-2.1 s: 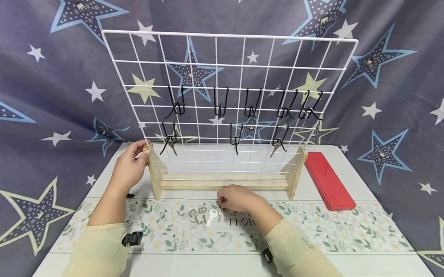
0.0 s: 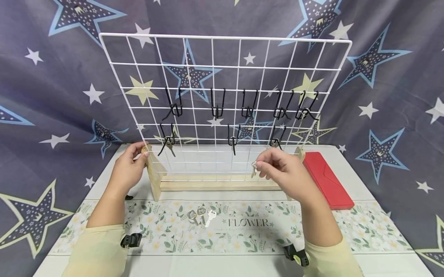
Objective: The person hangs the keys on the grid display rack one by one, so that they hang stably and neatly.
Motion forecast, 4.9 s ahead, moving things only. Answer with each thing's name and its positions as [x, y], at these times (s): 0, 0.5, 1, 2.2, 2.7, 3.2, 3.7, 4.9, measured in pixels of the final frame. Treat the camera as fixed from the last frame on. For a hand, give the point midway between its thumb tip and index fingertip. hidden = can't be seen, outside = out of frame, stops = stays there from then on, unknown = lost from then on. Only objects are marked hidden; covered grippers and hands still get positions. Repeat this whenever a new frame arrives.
small silver key on a ring: [254, 171] [273, 149] [283, 131] [281, 120] [278, 116] [275, 116] [274, 116] [275, 120]
right hand: [253, 165] [274, 145] [286, 129] [282, 119] [278, 117] [274, 116] [274, 114] [257, 152]

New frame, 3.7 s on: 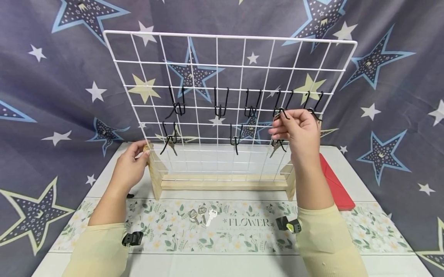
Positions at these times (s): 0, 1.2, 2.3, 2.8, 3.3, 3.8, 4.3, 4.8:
right hand: [278, 114] [260, 152] [210, 204] [208, 206] [208, 208] [208, 210] [209, 208] [210, 202]

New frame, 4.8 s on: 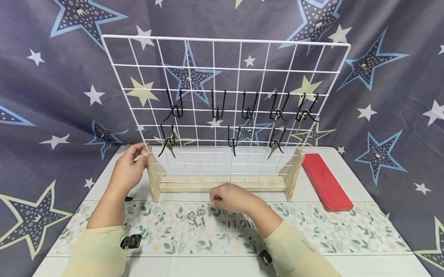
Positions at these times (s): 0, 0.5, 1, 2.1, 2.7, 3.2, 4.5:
large silver key on a ring: [210, 211] [211, 205] [216, 197] [241, 164] [249, 147] [249, 138] [246, 127]
right hand: [209, 204] [209, 198] [214, 192] [242, 159] [253, 141] [251, 132] [247, 124]

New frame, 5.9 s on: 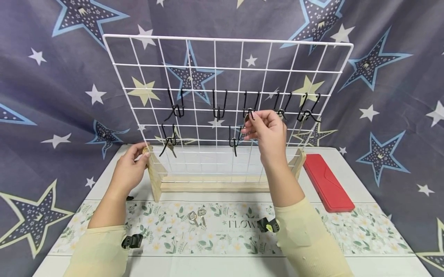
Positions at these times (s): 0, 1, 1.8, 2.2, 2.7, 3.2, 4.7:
right hand: [247, 115] [240, 147] [211, 185] [202, 198] [202, 207] stops

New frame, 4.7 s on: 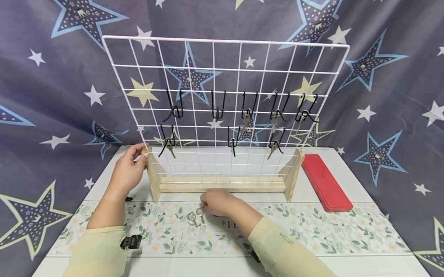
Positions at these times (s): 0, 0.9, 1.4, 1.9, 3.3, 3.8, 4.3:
silver key on a ring: [201, 216] [200, 210] [196, 201] [195, 192] [215, 152] [216, 139] [216, 130]
right hand: [200, 207] [199, 203] [194, 194] [193, 187] [217, 145] [217, 131] [216, 124]

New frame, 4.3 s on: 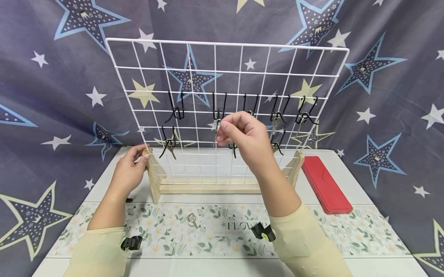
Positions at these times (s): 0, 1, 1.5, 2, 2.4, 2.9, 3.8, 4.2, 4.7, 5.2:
silver key on a ring: [217, 132] [216, 124] [214, 123] [213, 124] [215, 121] stops
right hand: [217, 126] [215, 119] [215, 116] [214, 114] [213, 117] [213, 128] [198, 171] [192, 185] [190, 200] [188, 210]

